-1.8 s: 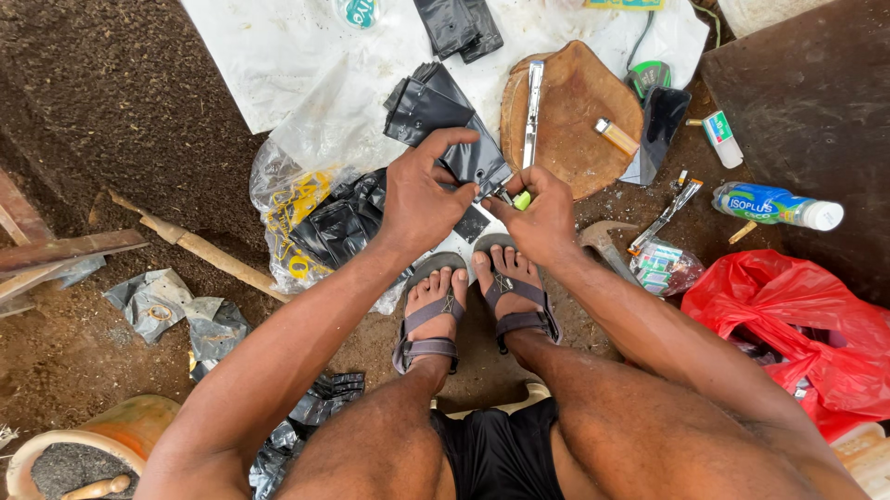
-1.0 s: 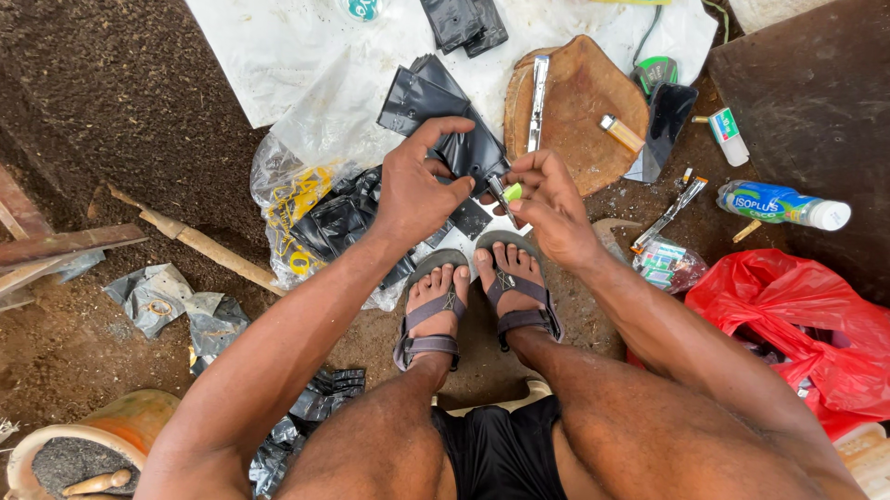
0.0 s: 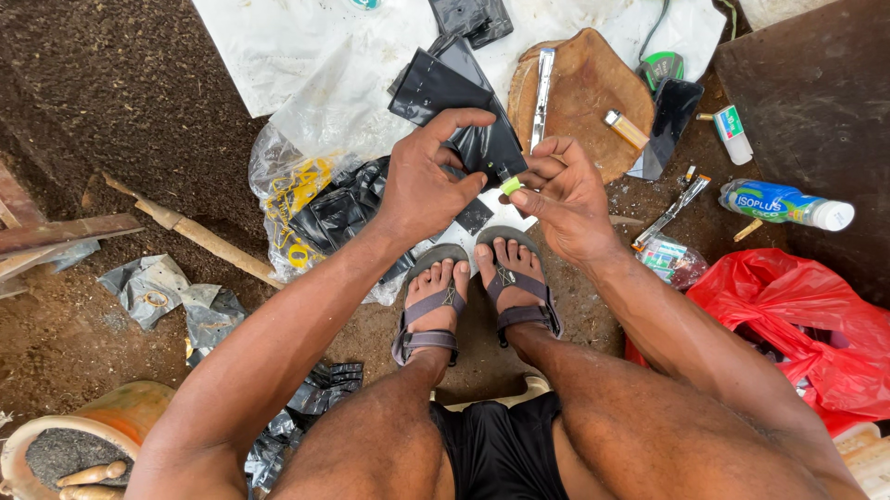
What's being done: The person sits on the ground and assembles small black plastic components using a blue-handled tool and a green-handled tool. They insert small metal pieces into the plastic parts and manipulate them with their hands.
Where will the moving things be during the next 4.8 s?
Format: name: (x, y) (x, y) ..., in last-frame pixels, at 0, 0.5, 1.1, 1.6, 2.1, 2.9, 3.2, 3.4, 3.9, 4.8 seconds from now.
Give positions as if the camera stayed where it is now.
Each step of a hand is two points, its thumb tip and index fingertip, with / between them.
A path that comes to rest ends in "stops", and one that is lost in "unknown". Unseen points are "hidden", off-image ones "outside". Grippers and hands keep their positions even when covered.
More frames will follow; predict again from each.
stack of small black plastic bags: (456, 106) (457, 106) (457, 107) (458, 107) (463, 110) (466, 109) (467, 109) (467, 108) (470, 111) (474, 134)
metal hole punch with green grips: (509, 185) (509, 182) (511, 179) (528, 177) (526, 176) (511, 189) (512, 189) (512, 188) (553, 192) (548, 193)
left hand: (482, 181)/(489, 120) (483, 180)/(489, 122) (485, 182)/(490, 122) (482, 183)/(492, 124) (487, 183)/(496, 126) (487, 156)/(500, 124) (485, 158)/(501, 125) (486, 158)/(501, 125) (469, 178)/(497, 124) (457, 126)/(432, 66)
right hand: (519, 195)/(536, 151) (520, 193)/(539, 152) (523, 188)/(540, 156) (539, 182)/(554, 148) (537, 177)/(560, 148) (522, 195)/(530, 152) (522, 194)/(531, 153) (522, 194)/(532, 152) (512, 205)/(514, 166) (512, 187)/(525, 188)

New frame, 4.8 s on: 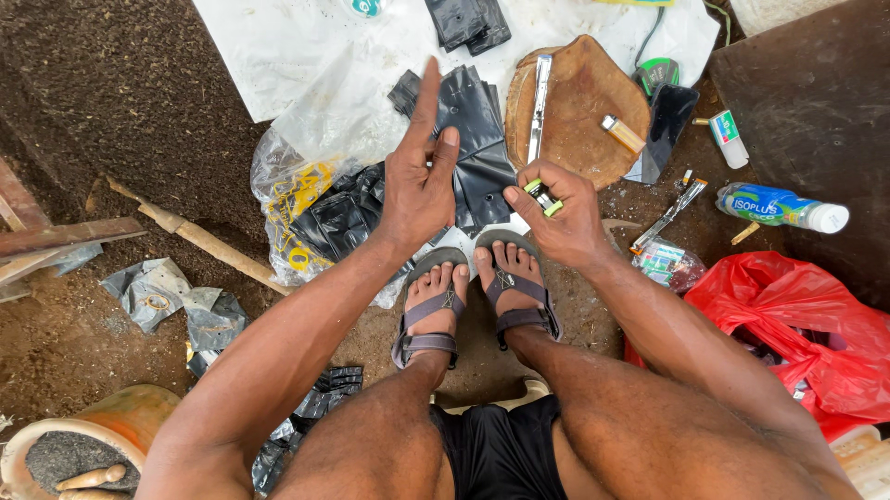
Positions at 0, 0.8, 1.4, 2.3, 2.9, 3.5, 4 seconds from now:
stack of small black plastic bags: (470, 139) (456, 120) (470, 122) (481, 121) (481, 104) (478, 104) (475, 110)
metal hole punch with green grips: (544, 197) (528, 189) (524, 194) (521, 188) (518, 188) (537, 181) (534, 187)
left hand: (453, 131)/(429, 72) (473, 155)/(464, 105) (483, 171)/(483, 109) (494, 176)/(498, 110) (491, 179)/(496, 112) (492, 177)/(493, 106) (487, 153)/(483, 97)
right hand: (509, 191)/(521, 192) (516, 208)/(511, 150) (530, 205)/(504, 176) (525, 203)/(513, 168) (523, 200)/(516, 171) (543, 192)/(535, 163) (541, 199)/(526, 168)

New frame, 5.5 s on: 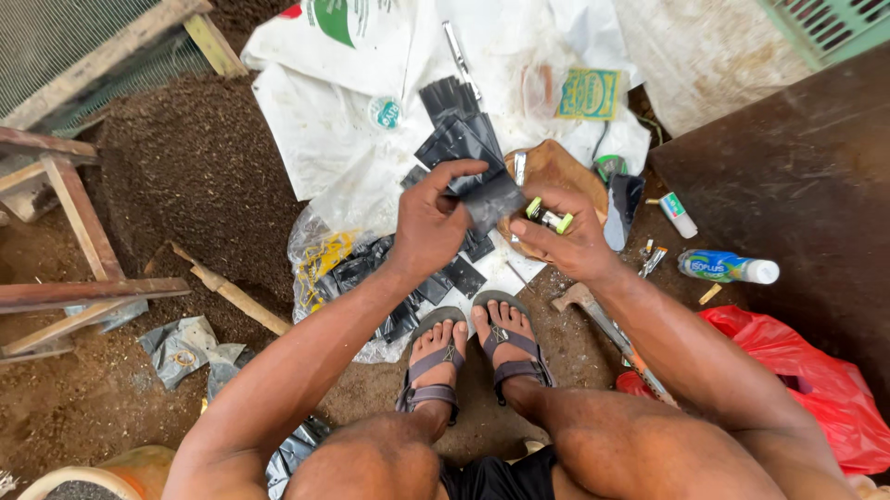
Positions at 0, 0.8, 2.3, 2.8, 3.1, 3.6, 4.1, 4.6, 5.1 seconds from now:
stack of small black plastic bags: (469, 160) (487, 46) (524, 32) (493, 21) (503, 19) (525, 9) (554, 5) (548, 31) outside
metal hole punch with green grips: (549, 218) (572, 39) (651, 74) (635, 76) (639, 76) (669, 68) (767, 82) (705, 120) (703, 121)
left hand: (466, 207)/(481, 168) (451, 21)/outside (509, 58)/outside (491, 41)/outside (498, 32)/outside (525, 28)/outside (537, 109)/outside (568, 76)/outside (586, 109)/outside
right hand: (513, 226)/(508, 209) (517, 51)/(526, 60) (583, 100)/(592, 83) (549, 111)/(578, 100) (569, 96)/(582, 97) (587, 82)/(603, 93) (644, 88)/(663, 89) (639, 108)/(655, 103) (621, 127)/(611, 120)

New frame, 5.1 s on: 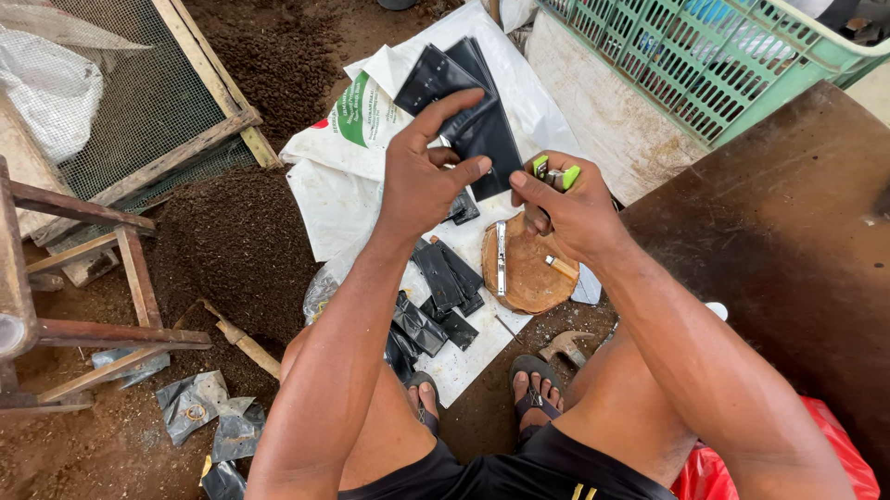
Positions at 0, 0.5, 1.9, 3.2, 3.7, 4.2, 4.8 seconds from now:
stack of small black plastic bags: (466, 114) (455, 95) (457, 103) (461, 100) (460, 99) (454, 98) (460, 106)
metal hole punch with green grips: (553, 175) (505, 186) (517, 179) (522, 185) (525, 180) (524, 178) (499, 194)
left hand: (491, 162)/(478, 95) (476, 151)/(463, 84) (481, 160)/(469, 90) (485, 166)/(477, 99) (484, 165)/(478, 101) (482, 162)/(470, 95) (488, 162)/(474, 94)
right hand: (517, 180)/(515, 182) (511, 200)/(496, 171) (519, 193)/(504, 162) (528, 201)/(508, 159) (528, 199)/(511, 161) (528, 195)/(510, 159) (506, 207)/(488, 179)

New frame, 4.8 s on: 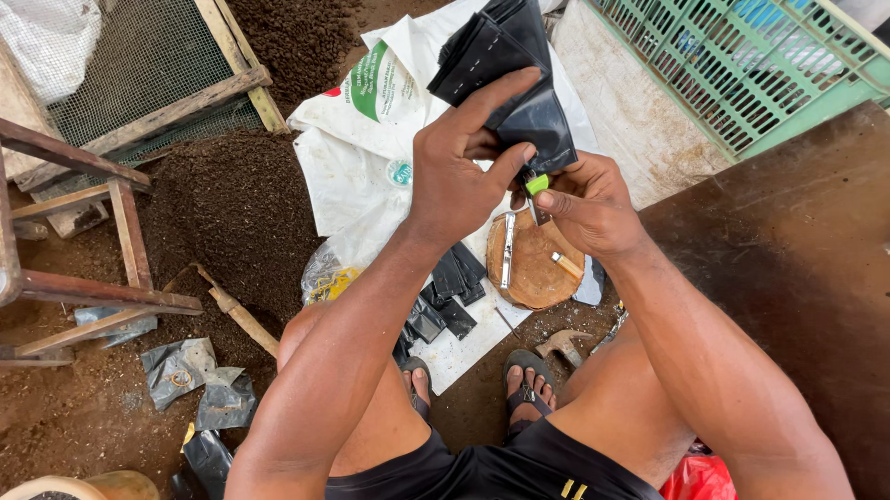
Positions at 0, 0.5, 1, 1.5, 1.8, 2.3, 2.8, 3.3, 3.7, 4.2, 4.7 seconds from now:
stack of small black plastic bags: (512, 86) (514, 86) (505, 107) (505, 122) (505, 126) (524, 141) (529, 153) (526, 124) (506, 92) (492, 76) (509, 81)
metal hole punch with green grips: (535, 183) (531, 177) (612, 172) (585, 172) (579, 180) (564, 197) (576, 193) (601, 174) (586, 167) (537, 179) (543, 175)
left hand: (531, 148)/(530, 74) (533, 149)/(529, 76) (522, 156)/(519, 86) (478, 102)/(422, 29) (486, 101)/(488, 43) (516, 119)/(493, 54) (505, 134)/(555, 119) (519, 133)/(531, 98) (516, 140)/(504, 71) (504, 128)/(494, 59) (518, 139)/(517, 74)
right hand: (542, 198)/(525, 167) (533, 191)/(525, 167) (569, 185)/(565, 147) (539, 173)/(553, 178) (541, 176)/(547, 181) (546, 207)/(530, 141) (561, 212)/(547, 130) (558, 188)/(568, 111) (562, 183)/(565, 143) (542, 193)/(527, 144) (544, 191)/(533, 149)

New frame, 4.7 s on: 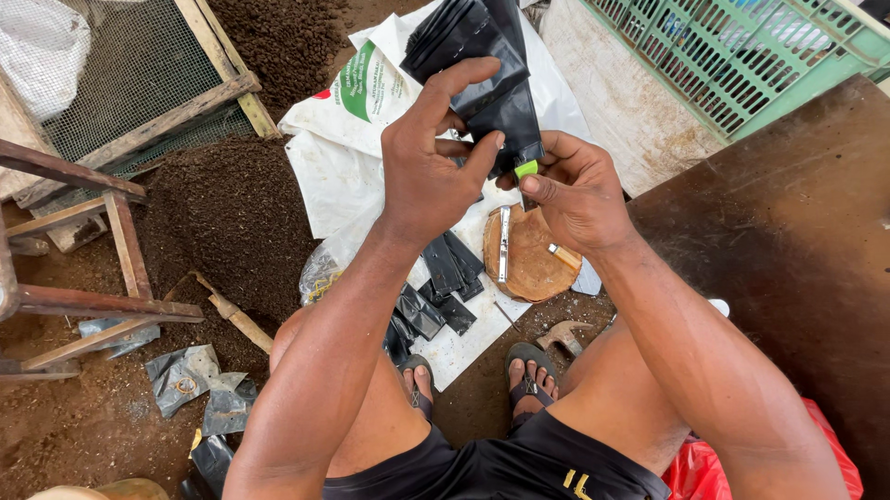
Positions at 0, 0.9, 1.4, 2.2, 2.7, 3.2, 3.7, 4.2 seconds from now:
stack of small black plastic bags: (484, 76) (491, 81) (484, 80) (492, 90) (495, 87) (488, 89) (498, 114) (495, 119)
metal hole punch with green grips: (526, 169) (530, 165) (546, 160) (522, 181) (522, 181) (560, 179) (582, 162) (565, 169)
left hand: (497, 135)/(490, 69) (506, 139)/(497, 71) (498, 141)/(490, 74) (510, 143)/(496, 71) (514, 141)/(500, 72) (505, 138)/(484, 67) (478, 99)/(489, 76) (464, 108)/(492, 88)
right hand: (527, 185)/(516, 143) (528, 178)/(521, 146) (543, 174)/(536, 139) (524, 195)/(513, 159) (523, 193)/(512, 162) (529, 201)/(517, 158) (523, 177)/(549, 143) (516, 178)/(533, 174)

